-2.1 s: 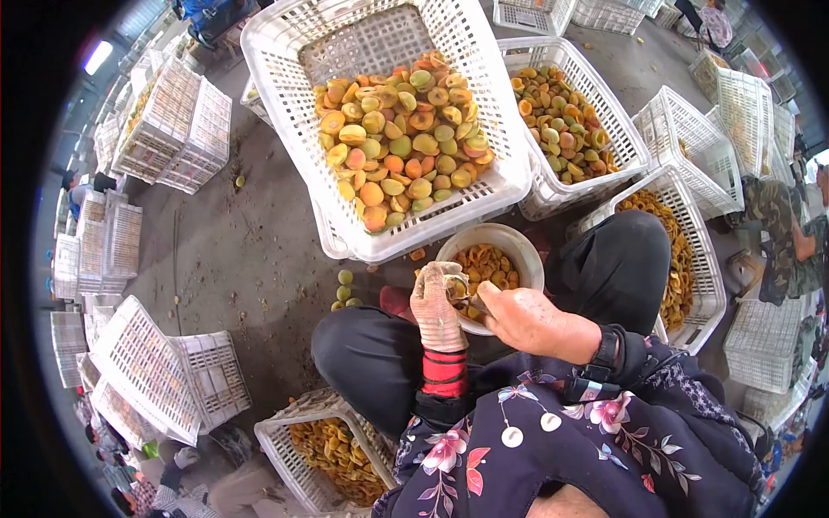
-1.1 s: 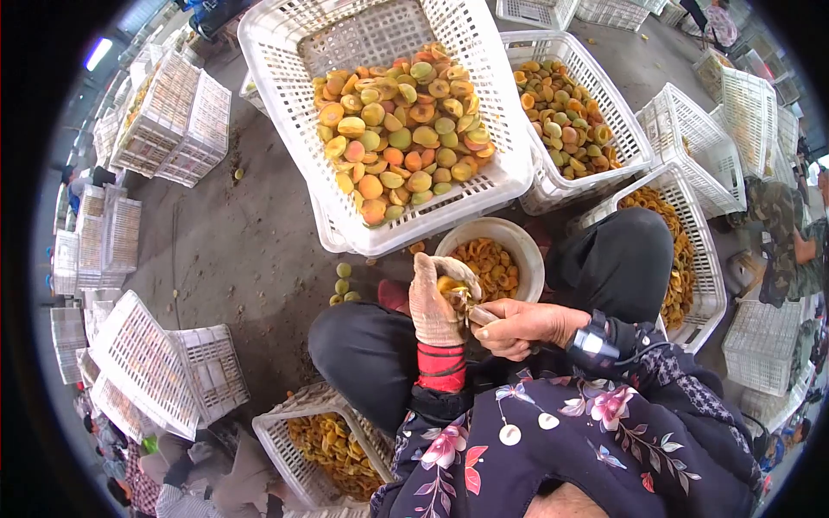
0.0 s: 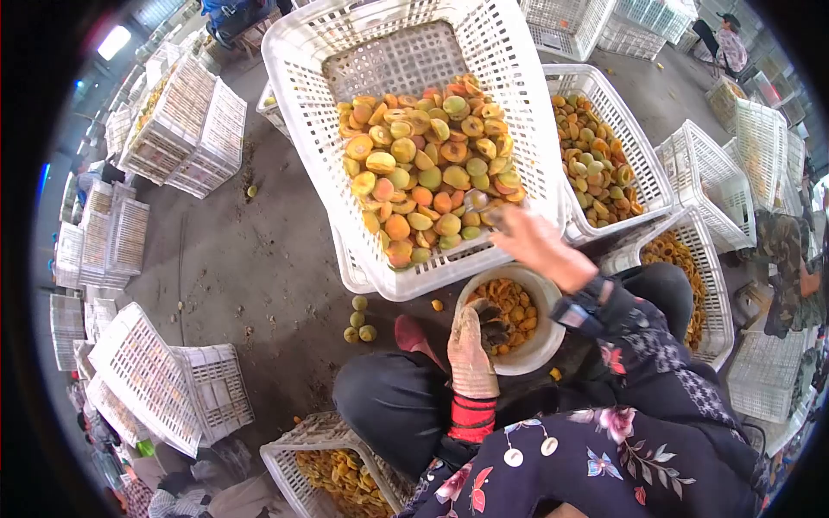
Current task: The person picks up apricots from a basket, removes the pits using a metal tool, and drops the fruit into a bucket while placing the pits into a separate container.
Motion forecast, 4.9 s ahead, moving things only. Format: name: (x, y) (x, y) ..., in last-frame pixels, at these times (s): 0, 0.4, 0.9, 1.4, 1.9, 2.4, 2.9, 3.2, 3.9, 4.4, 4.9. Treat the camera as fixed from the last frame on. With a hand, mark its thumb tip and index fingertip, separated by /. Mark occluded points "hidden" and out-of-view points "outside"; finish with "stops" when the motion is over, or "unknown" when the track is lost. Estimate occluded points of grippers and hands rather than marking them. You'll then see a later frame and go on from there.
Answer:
metal pitting tool: (490, 212) (444, 219) (503, 305) (512, 359) (505, 363) (501, 363) (499, 357) (508, 343) (496, 343) (503, 361) (515, 309)
apricot half: hidden (448, 230) (481, 330) (487, 352) (482, 353) (486, 345) (478, 342) (489, 340) (479, 339) (478, 347) (497, 328)
left hand: (467, 312)/(482, 303) (458, 311)/(473, 301) (447, 318)/(477, 304) (497, 337)/(490, 333) (452, 329)/(481, 334) (459, 325)/(483, 325) (463, 325)/(479, 323) (469, 318)/(488, 322) (459, 315)/(476, 322) (464, 322)/(482, 329) (470, 322)/(484, 304)
right hand: (497, 233)/(505, 218) (447, 233)/(456, 215) (501, 339)/(510, 319) (518, 381)/(534, 365) (517, 383)/(527, 365) (503, 378)/(516, 362) (497, 376)/(490, 356) (514, 370)/(512, 349) (503, 368)/(499, 355) (508, 387)/(502, 379) (510, 335)/(518, 312)

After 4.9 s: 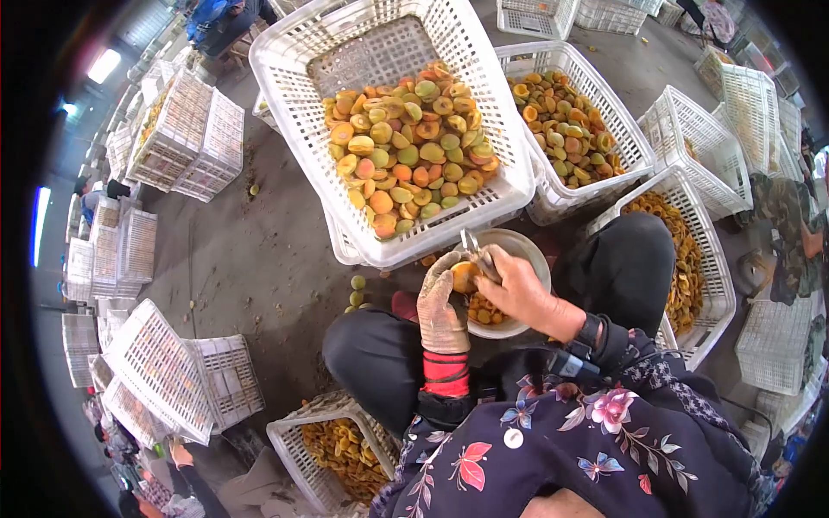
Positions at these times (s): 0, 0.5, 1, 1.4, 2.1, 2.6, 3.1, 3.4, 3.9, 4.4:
metal pitting tool: (481, 258) (477, 293) (472, 300) (479, 303) (472, 314) (482, 313) (514, 299) (488, 272) (465, 12) (329, 7)
large white crate of apricot halves: (394, 127) (394, 127) (394, 127) (394, 127) (394, 127) (394, 127) (394, 127) (394, 127) (384, 101) (385, 105)
apricot half: (464, 276) (457, 281) (452, 290) (453, 292) (452, 296) (460, 302) (445, 291) hidden hidden hidden
left hand: (436, 269)/(452, 255) (434, 271)/(445, 260) (420, 270)/(448, 271) (422, 267)/(450, 264) (431, 265)/(446, 265) (438, 264)/(461, 266) (420, 267)/(431, 261) (461, 265)/(475, 254) (451, 239)/(446, 233) (446, 235)/(449, 235)
right hand: (477, 282)/(484, 261) (484, 308)/(496, 295) (484, 311)/(489, 298) (481, 318)/(488, 301) (477, 327)/(476, 312) (486, 336)/(489, 335) (522, 309)/(521, 295) (497, 287)/(495, 266) (461, 23)/(469, 16) (349, 8)/(349, 6)

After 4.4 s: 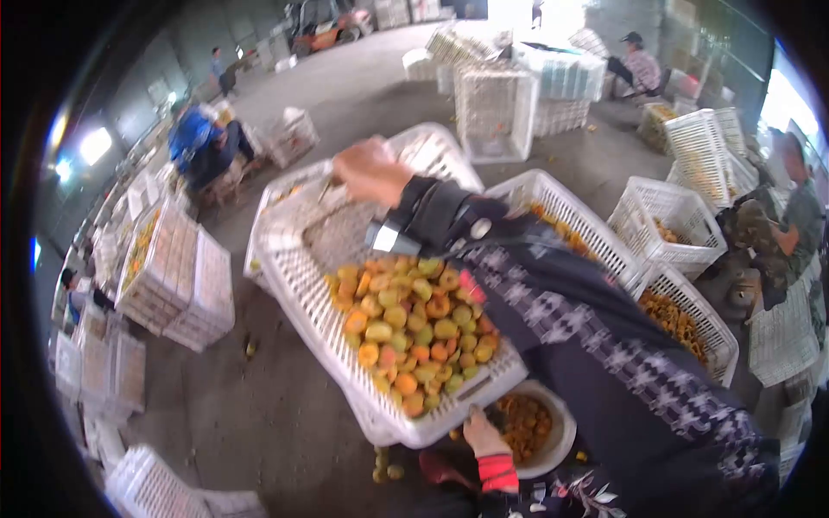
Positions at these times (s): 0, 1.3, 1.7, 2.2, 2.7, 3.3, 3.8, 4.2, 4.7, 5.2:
metal pitting tool: (332, 183) (481, 362) (527, 367) (542, 386) (559, 437) (560, 479) (564, 477) (559, 472) (552, 468) (540, 468)
round white bucket: (530, 429) (530, 429) (536, 439) (504, 427) (511, 430) stops
apricot half: hidden (484, 369) (513, 384) (524, 401) (541, 448) (516, 484) (544, 479) (545, 473) (537, 466) (527, 469)
left hand: (475, 405)/(475, 401) (488, 408)/(494, 403) (516, 425)/(515, 418) (487, 408)/(480, 399) (515, 428)/(543, 424) (487, 488)/(513, 468) (526, 474)/(537, 463) (519, 470)/(541, 457) (512, 454)/(533, 452) (504, 452)/(525, 453)
right hand: (354, 186)/(352, 182) (486, 372)/(494, 360) (520, 386)/(519, 374) (535, 404)/(530, 401) (561, 461)/(554, 452) (565, 494)/(564, 475) (573, 488)/(580, 472) (568, 482)/(574, 465) (560, 476)/(562, 458) (547, 481)/(546, 465)

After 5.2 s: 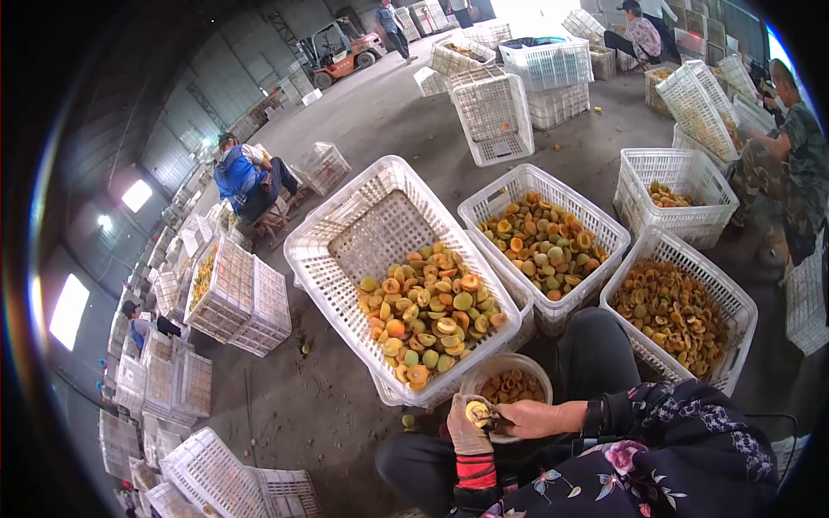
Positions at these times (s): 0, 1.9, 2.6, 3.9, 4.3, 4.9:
metal pitting tool: (496, 418) (517, 400) (470, 324) (482, 401) stops
apricot half: (477, 413) (466, 399) hidden hidden hidden hidden
apricot half: hidden hidden (475, 333) (463, 396) stops
left hand: (453, 394)/(476, 399) (443, 386)/(463, 382) (479, 387)/(477, 373) (436, 392)/(461, 382) (435, 392)/(460, 387) (447, 392)/(460, 390)
right hand: (500, 430)/(504, 416) (519, 408)/(522, 398) (486, 334)/(487, 330) (493, 413)/(499, 399) (488, 420)/(496, 406) (490, 416)/(488, 403)

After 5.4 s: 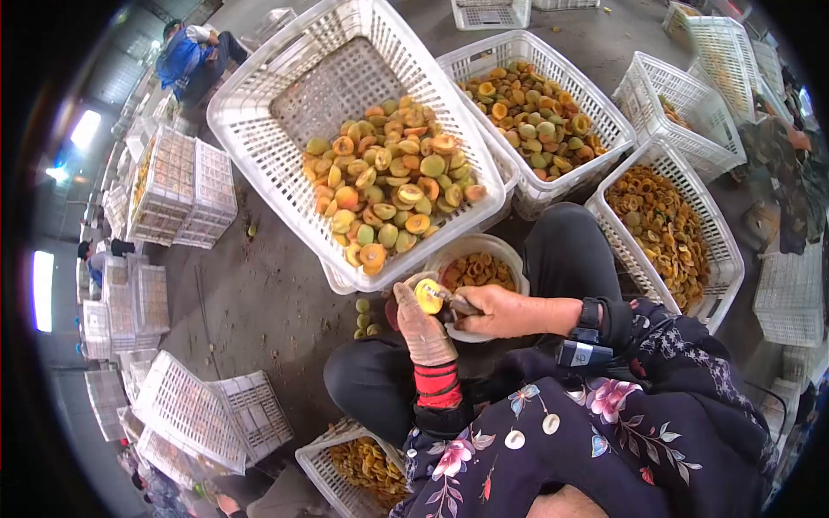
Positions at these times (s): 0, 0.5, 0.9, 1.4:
metal pitting tool: (456, 302) (455, 267) (454, 273) (459, 278)
left hand: (395, 287)/(427, 278) (424, 285)/(436, 273) (422, 285)/(435, 277) (412, 289)/(419, 276)
right hand: (458, 326)/(454, 311) (462, 292)/(457, 287) (460, 296)/(464, 282) (455, 302)/(461, 283)

